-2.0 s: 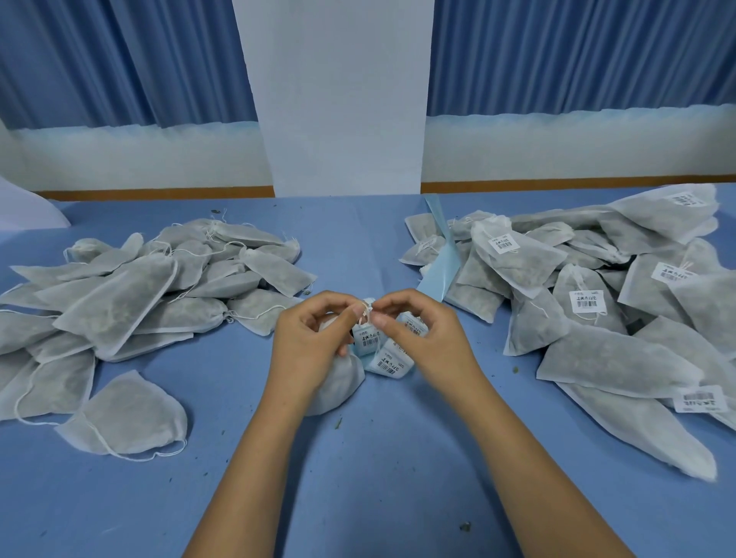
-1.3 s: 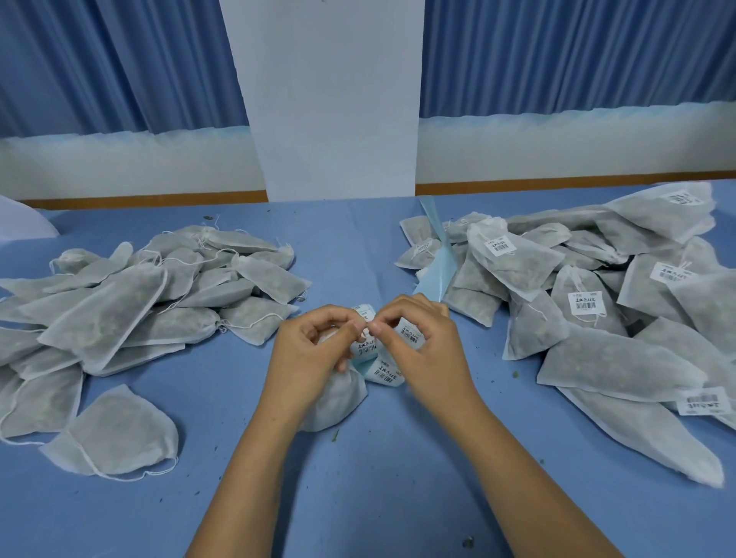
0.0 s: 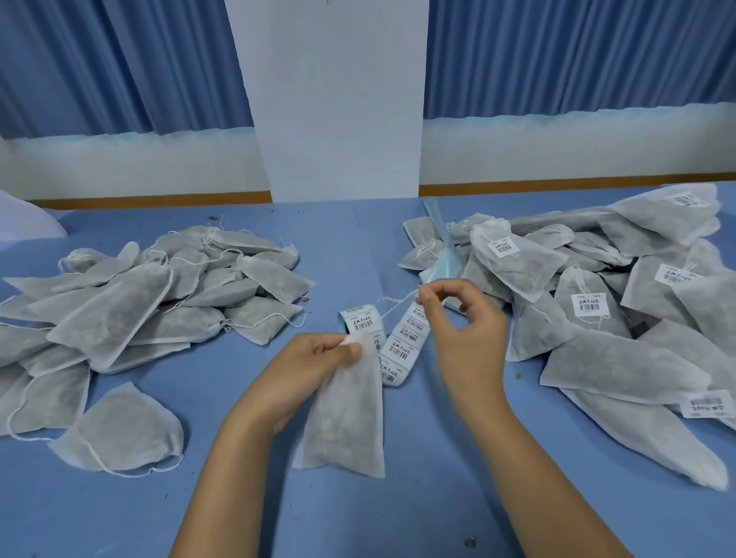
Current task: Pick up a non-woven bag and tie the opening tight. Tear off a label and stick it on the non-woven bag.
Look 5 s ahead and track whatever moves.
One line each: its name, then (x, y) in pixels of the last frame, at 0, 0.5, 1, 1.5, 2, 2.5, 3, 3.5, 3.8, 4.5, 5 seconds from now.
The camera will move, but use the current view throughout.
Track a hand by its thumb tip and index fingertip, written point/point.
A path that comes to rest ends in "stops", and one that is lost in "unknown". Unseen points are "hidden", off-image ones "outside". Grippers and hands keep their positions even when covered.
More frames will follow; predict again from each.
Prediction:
white non-woven drawstring bag: (345, 408) (332, 353) (358, 332) (346, 333) (309, 306) (349, 309) (311, 319) (354, 368) (358, 371) (374, 362) (379, 360)
roll of barcode labels on blue backing: (365, 328) (365, 328) (365, 329) (366, 331) (366, 332) (375, 370) (380, 363) (407, 350) (401, 365) stops
white barcode label: hidden hidden hidden (420, 312) (407, 292) (368, 329) (331, 309) (375, 335) (384, 344) (389, 314) (373, 336)
left hand: (360, 349)/(373, 356) (299, 301)/(316, 309) (362, 322)/(359, 317) (346, 312)/(348, 286) (312, 313)/(325, 303) (369, 326)/(371, 311) (314, 303)/(324, 294) (365, 320)/(370, 330) (373, 328)/(378, 331) (382, 349)/(386, 315) (383, 362)/(388, 312)
right hand: (421, 292)/(421, 296) (331, 365)/(330, 370) (366, 331)/(364, 334) (432, 319)/(449, 322) (408, 311)/(420, 296) (371, 337)/(363, 330) (387, 330)/(377, 323) (427, 289)/(429, 303) (384, 325)/(381, 325) (409, 317)/(408, 317) (382, 335)/(388, 337)

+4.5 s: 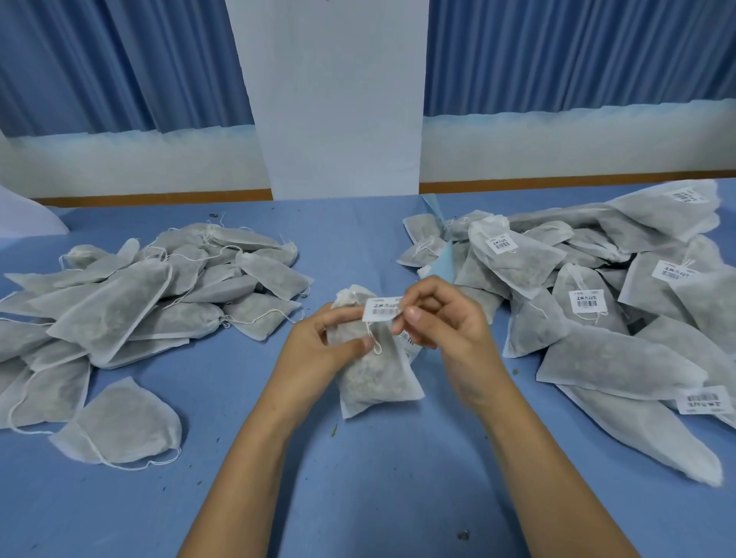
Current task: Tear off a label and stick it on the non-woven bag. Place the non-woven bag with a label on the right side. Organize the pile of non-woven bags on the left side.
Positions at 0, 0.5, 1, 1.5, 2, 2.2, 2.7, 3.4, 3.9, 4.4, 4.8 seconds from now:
white non-woven drawstring bag: (373, 359) (376, 357) (379, 359) (370, 352) (377, 339) (391, 350) (527, 344) (589, 228) stops
white non-woven drawstring bag: (261, 314) (261, 314) (261, 314) (261, 314) (261, 314) (261, 314) (261, 314) (261, 314) (261, 314) (249, 305) (262, 345)
white non-woven drawstring bag: hidden hidden hidden hidden hidden hidden hidden hidden hidden (189, 321) (206, 366)
white barcode label: (383, 308) (368, 331) (369, 334) (363, 331) (373, 332) (383, 336) (510, 321) (613, 217) stops
pile of unlabeled non-woven bags: (138, 309) (138, 309) (138, 309) (138, 309) (138, 309) (138, 309) (138, 309) (138, 309) (138, 309) (129, 318) (128, 339)
left hand: (378, 344)/(382, 311) (378, 357)/(384, 308) (373, 363)/(383, 299) (371, 330)/(371, 287) (375, 320)/(352, 257) (375, 307)/(359, 276) (521, 319)/(514, 350) (464, 304)/(486, 303) (185, 319)/(156, 285) (155, 290)/(159, 294) (170, 335)/(170, 321)
right hand: (404, 312)/(402, 312) (377, 331)/(383, 332) (375, 330)/(379, 330) (372, 334)/(378, 332) (370, 326)/(385, 323) (391, 331)/(393, 336) (527, 346)/(520, 345) (471, 317)/(455, 307) (230, 334)/(261, 306) (210, 328)/(226, 282) (233, 366)/(225, 328)

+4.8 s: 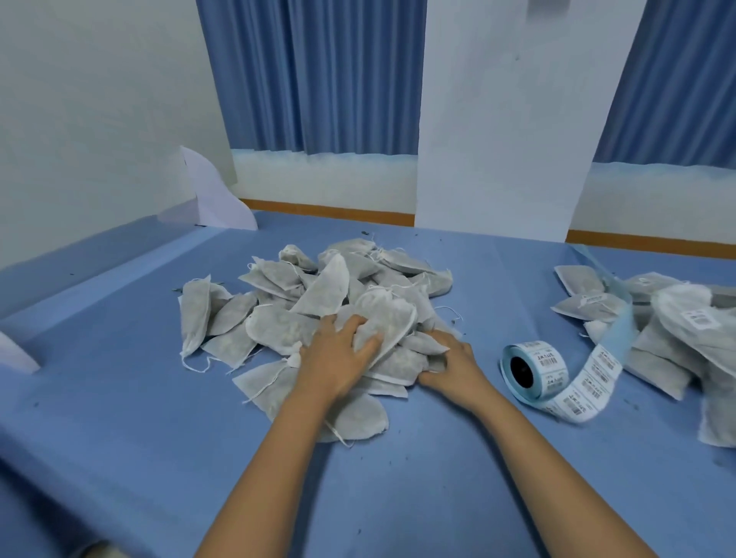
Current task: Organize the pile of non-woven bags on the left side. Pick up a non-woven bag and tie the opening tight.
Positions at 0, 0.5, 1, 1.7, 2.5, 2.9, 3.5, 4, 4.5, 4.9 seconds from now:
white non-woven drawstring bag: (435, 359) (449, 376) (546, 388) (504, 335) (531, 372) (543, 397) (561, 433) (569, 430) (571, 434) (567, 428)
left hand: (376, 332)/(368, 319) (391, 370)/(340, 327) (586, 376)/(570, 352) (510, 311)/(511, 300) (518, 324)/(493, 291) (635, 386)/(646, 400) (593, 380)/(613, 372) (615, 384)/(625, 386) (612, 385)/(629, 388) (603, 378)/(617, 378)
right hand: (413, 371)/(408, 336) (432, 387)/(457, 364) (546, 406)/(548, 370) (589, 400)/(584, 415) (620, 393)/(602, 399) (669, 374)/(651, 384) (617, 393)/(608, 401) (625, 387)/(634, 395) (617, 391)/(621, 358) (617, 387)/(626, 390)

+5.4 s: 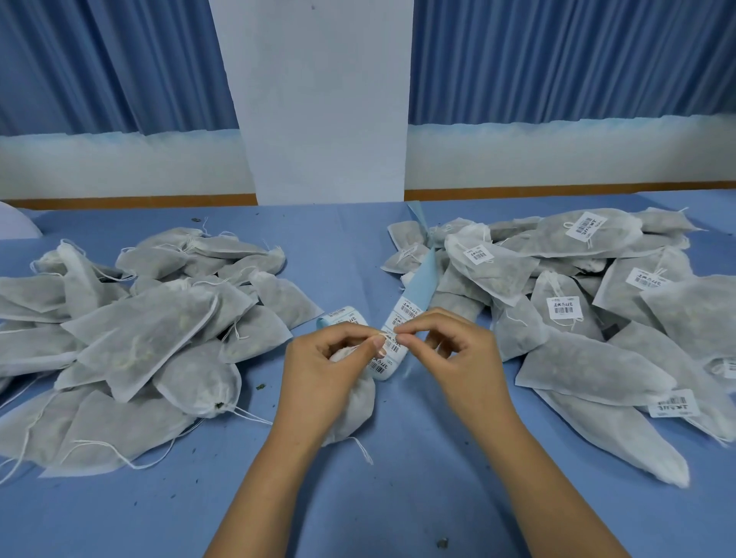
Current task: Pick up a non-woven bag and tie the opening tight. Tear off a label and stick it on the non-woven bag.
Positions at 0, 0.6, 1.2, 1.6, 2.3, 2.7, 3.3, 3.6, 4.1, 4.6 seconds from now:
white non-woven drawstring bag: (353, 400) (355, 399) (356, 412) (349, 414) (380, 403) (351, 364) (339, 340) (329, 321) (364, 317) (360, 326)
roll of barcode labels on blue backing: (344, 326) (344, 326) (344, 326) (344, 326) (344, 326) (353, 338) (363, 351) (367, 356) (379, 368) (380, 377)
white barcode label: hidden hidden hidden hidden hidden hidden (408, 310) (414, 303) (382, 332) (380, 347)
left hand: (382, 340)/(387, 341) (375, 337)/(386, 340) (377, 337)/(392, 349) (376, 343)/(389, 347) (365, 331)/(389, 348) (321, 307)/(350, 298) (344, 323)/(347, 307) (342, 321)/(349, 300) (374, 336)/(377, 323) (373, 343)/(377, 341)
right hand: (396, 336)/(395, 333) (385, 338)/(388, 348) (384, 342)/(390, 339) (420, 320)/(417, 326) (391, 342)/(389, 346) (367, 365)/(366, 369) (410, 324)/(407, 322) (413, 323)/(406, 315) (391, 336)/(380, 336) (383, 347)/(373, 349)

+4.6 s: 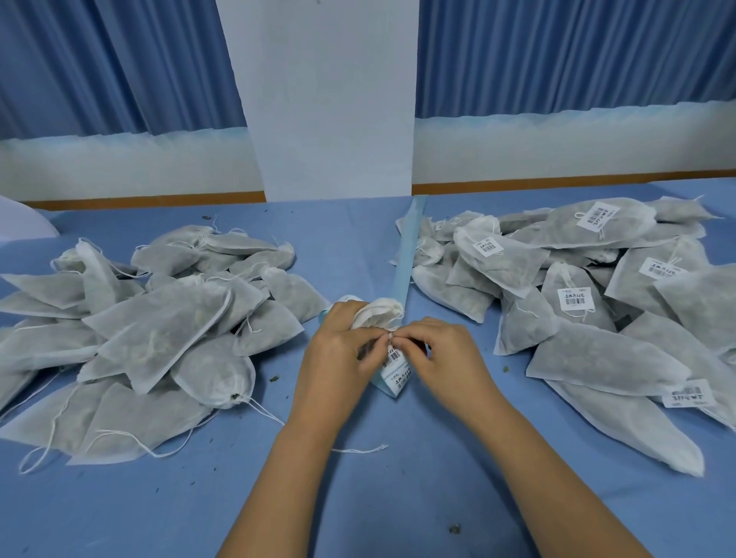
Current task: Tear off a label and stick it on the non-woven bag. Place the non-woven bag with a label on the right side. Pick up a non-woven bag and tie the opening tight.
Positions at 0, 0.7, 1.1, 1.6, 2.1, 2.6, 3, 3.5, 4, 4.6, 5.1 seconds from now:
white non-woven drawstring bag: (370, 319) (354, 316) (354, 353) (374, 368) (391, 364) (388, 356) (380, 347) (439, 356) (630, 284) stops
white non-woven drawstring bag: (214, 370) (214, 370) (214, 370) (214, 370) (214, 370) (214, 370) (214, 370) (214, 370) (214, 370) (214, 370) (252, 362)
roll of barcode labels on blue backing: (391, 368) (390, 365) (348, 321) stops
white barcode label: (390, 339) (370, 328) (364, 321) (404, 348) (389, 323) (394, 333) (382, 332) (438, 338) (649, 277) stops
left hand: (383, 335)/(387, 333) (368, 329)/(379, 328) (357, 310)/(365, 316) (392, 330)/(396, 331) (403, 351)/(404, 310) (395, 359)/(398, 302) (383, 343)/(391, 294) (440, 345)/(435, 294) (519, 318)/(479, 259) (387, 323)/(389, 338) (270, 379)/(285, 361)
right hand: (393, 339)/(384, 341) (396, 336)/(392, 341) (433, 310)/(434, 301) (410, 327)/(411, 335) (409, 325)/(409, 323) (417, 337)/(406, 339) (399, 327)/(410, 307) (431, 348)/(438, 348) (572, 284)/(556, 282) (413, 332)/(408, 333) (304, 404)/(288, 397)

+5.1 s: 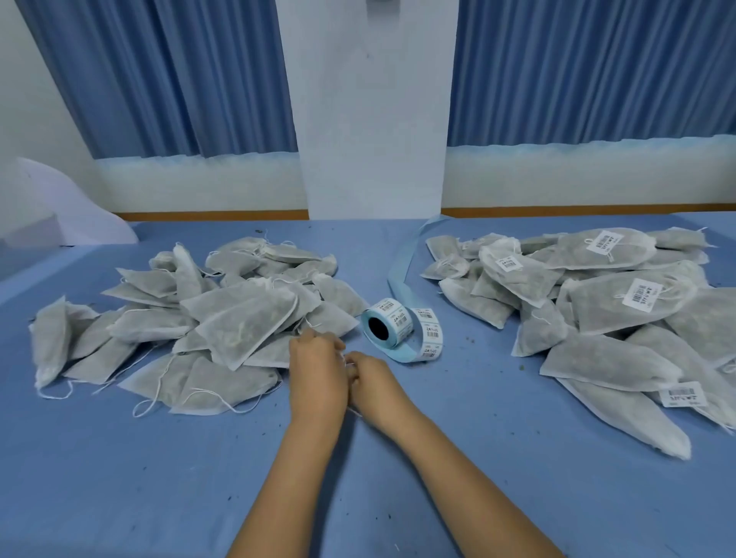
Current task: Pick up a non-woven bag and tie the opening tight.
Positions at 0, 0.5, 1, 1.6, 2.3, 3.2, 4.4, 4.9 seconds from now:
white non-woven drawstring bag: (311, 345) (333, 381) (363, 356) (359, 356) (367, 357) (372, 374) (382, 380) (357, 359)
left hand: (326, 357)/(337, 346) (390, 319)/(387, 333) (390, 335)/(398, 343) (384, 340)/(395, 329) (384, 328)/(392, 328) (388, 329)/(396, 341) (381, 327)/(405, 326) (333, 304)/(343, 281)
right hand: (351, 381)/(338, 375) (404, 321)/(391, 330) (423, 316)/(420, 316) (400, 339)/(393, 341) (399, 335)/(394, 336) (398, 328)/(403, 334) (408, 317)/(402, 321) (370, 357)/(368, 359)

